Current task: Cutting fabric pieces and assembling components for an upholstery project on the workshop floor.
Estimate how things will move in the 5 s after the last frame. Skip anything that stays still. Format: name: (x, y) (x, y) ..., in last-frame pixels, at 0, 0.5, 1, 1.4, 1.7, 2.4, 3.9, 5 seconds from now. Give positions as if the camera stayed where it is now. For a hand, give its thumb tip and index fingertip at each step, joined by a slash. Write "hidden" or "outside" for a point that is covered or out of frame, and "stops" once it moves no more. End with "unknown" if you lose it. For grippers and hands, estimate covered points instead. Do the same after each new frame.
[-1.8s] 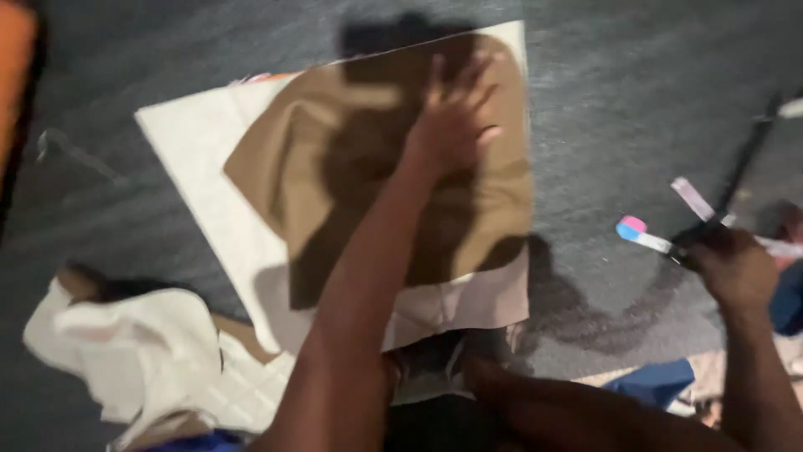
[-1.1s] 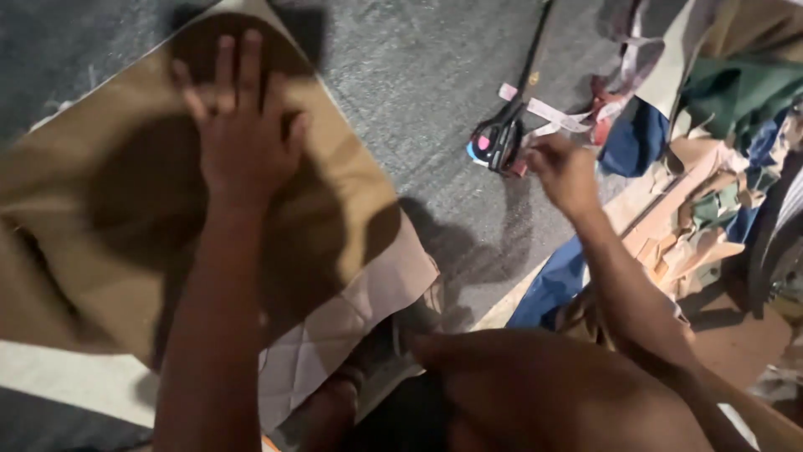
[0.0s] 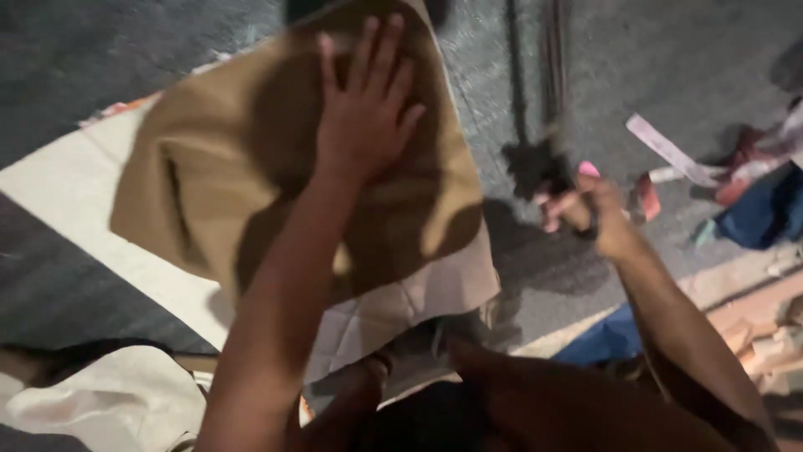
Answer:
black tailor's scissors: (557, 157) (506, 126) (571, 113) (469, 163) (462, 151) (462, 139) (480, 99) (508, 32)
left hand: (419, 107)/(402, 62) (414, 114)/(400, 71) (402, 108)/(390, 61) (401, 107)/(388, 61) (399, 104)/(383, 57) stops
right hand: (581, 188)/(555, 207) (540, 196)/(511, 197) (601, 170)/(544, 193) (496, 215)/(497, 212) (494, 199)/(496, 203) (495, 183)/(491, 197) (513, 161)/(506, 134) (561, 92)/(545, 71)

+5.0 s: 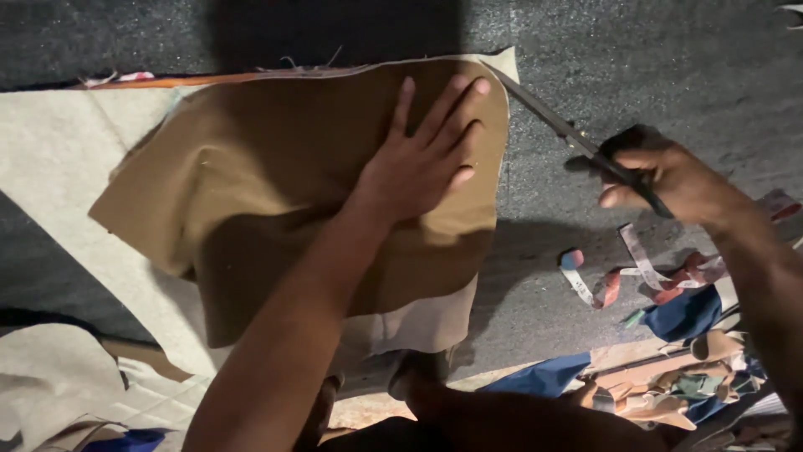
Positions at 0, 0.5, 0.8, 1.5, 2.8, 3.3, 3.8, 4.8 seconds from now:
black tailor's scissors: (585, 144) (595, 124) (605, 111) (606, 89) (659, 257) stops
brown fabric piece: (320, 201) (320, 201) (320, 201) (320, 201) (421, 187) (437, 139) (384, 109) (429, 169)
white quilted fabric panel: (69, 176) (69, 176) (69, 176) (69, 176) (243, 259) (366, 299) (357, 252) (345, 17)
left hand: (474, 171)/(473, 127) (475, 172)/(472, 127) (474, 172)/(472, 126) (473, 173)/(472, 127) (396, 98)/(373, 30) outside (280, 194)/(206, 154) (365, 338)/(354, 285)
right hand: (605, 206)/(594, 182) (618, 183)/(611, 167) (631, 172)/(631, 148) (629, 151)/(638, 129) (544, 276)/(556, 266) (552, 237)/(572, 226) (476, 214)/(468, 218) (493, 247)/(483, 255)

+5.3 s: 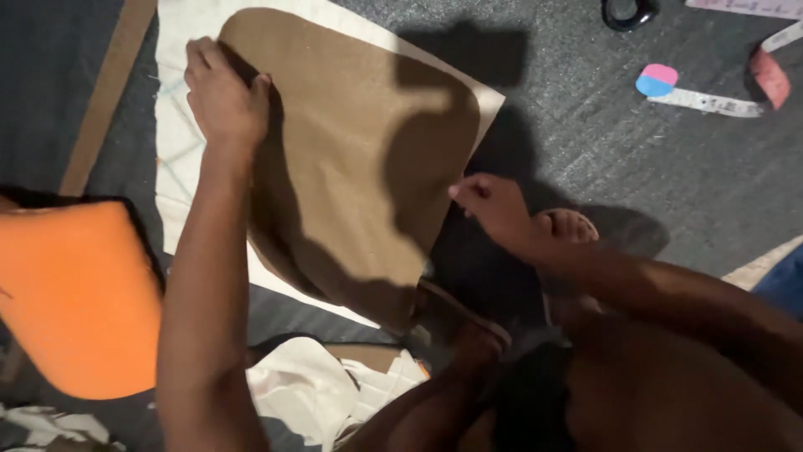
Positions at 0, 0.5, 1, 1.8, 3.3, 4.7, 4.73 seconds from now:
brown fabric piece: (351, 157) (333, 148) (341, 144) (340, 146) (332, 136) stops
white quilted fabric panel: (182, 144) (159, 18) (171, 135) (175, 141) (171, 126) stops
left hand: (260, 86)/(215, 46) (208, 33)/(209, 47) (228, 34)/(223, 34) (233, 22)/(217, 14) (386, 56)/(401, 38) (416, 100)/(422, 83) (415, 99)/(421, 82)
right hand: (454, 192)/(459, 198) (446, 195)/(449, 210) (442, 197)/(445, 215) (445, 194)/(449, 213) (453, 167)/(454, 185) stops

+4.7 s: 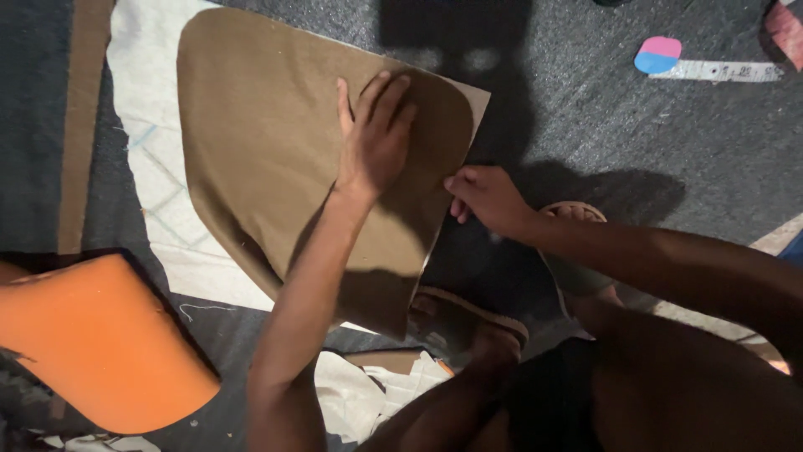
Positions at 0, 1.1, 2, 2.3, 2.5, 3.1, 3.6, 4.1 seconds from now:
black tailor's scissors: hidden hidden outside outside outside outside outside (508, 165)
brown fabric piece: (321, 166) (320, 170) (316, 150) stops
white quilted fabric panel: (161, 178) (160, 185) (178, 155) stops
left hand: (405, 121)/(409, 103) (408, 136)/(413, 112) (458, 157)/(459, 121) (470, 153)/(471, 116) (478, 142)/(472, 114) (478, 119)/(471, 84) (466, 122)/(466, 81) (472, 128)/(473, 94)
right hand: (449, 179)/(451, 197) (451, 181)/(452, 196) outside outside unknown

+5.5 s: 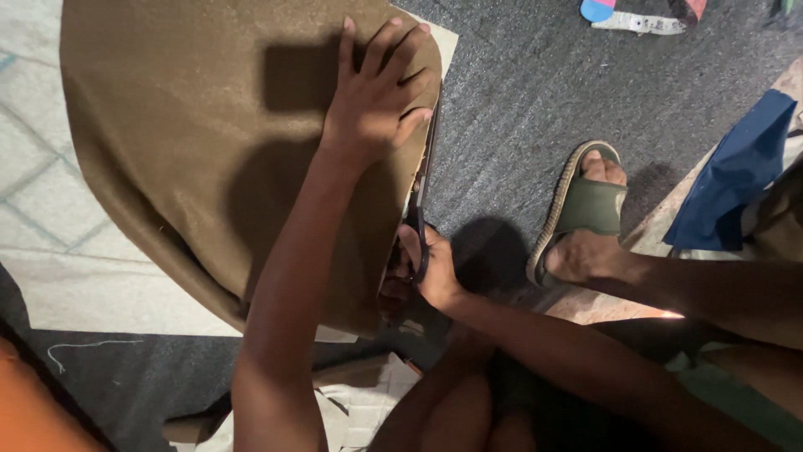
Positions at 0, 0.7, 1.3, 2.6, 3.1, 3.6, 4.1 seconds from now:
black tailor's scissors: (422, 195) (436, 182) (458, 166) (481, 137) (486, 128) (488, 116) (493, 102)
right hand: (406, 230)/(400, 245) (426, 223)/(427, 241) (456, 211)/(459, 225) (490, 182)/(494, 195) (506, 175)/(510, 183) (507, 160)/(503, 165) (516, 144)/(508, 143)

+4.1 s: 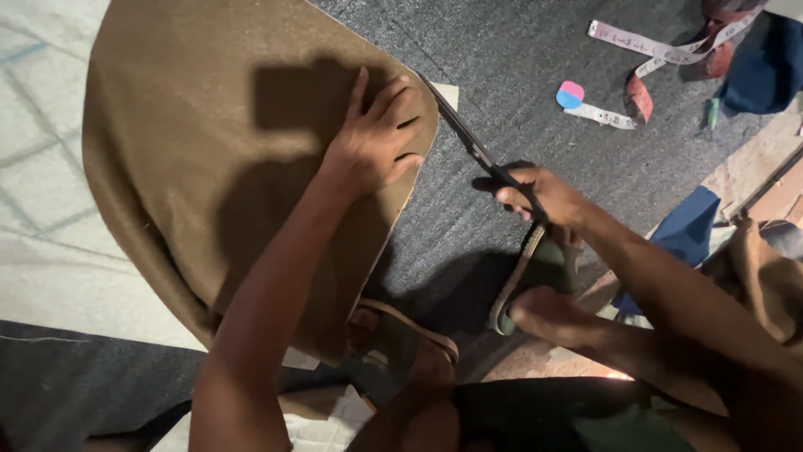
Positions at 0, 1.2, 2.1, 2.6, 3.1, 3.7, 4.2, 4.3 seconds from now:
black tailor's scissors: (484, 158) (531, 170) (592, 206) stops
brown fabric piece: (251, 163) (295, 201) (315, 105) (385, 139) (399, 172) (398, 139) (366, 197) (369, 201)
white quilted fabric panel: (45, 195) (25, 327) (71, 198) (200, 82) (259, 91) (560, 35) (503, 100) (504, 104)
left hand: (421, 165)/(419, 126) (390, 318)/(378, 302) (324, 286)/(312, 276) (268, 277)/(244, 261) (389, 250)/(406, 252) (284, 208)/(255, 183) (234, 175)/(184, 151) (245, 137)/(195, 114)
right hand: (498, 193)/(490, 190) (502, 102)/(506, 66) outside (484, 70)/(476, 42) (529, 109)/(514, 100) (505, 269)/(476, 253) (485, 180)/(471, 164) (468, 153)/(476, 133)

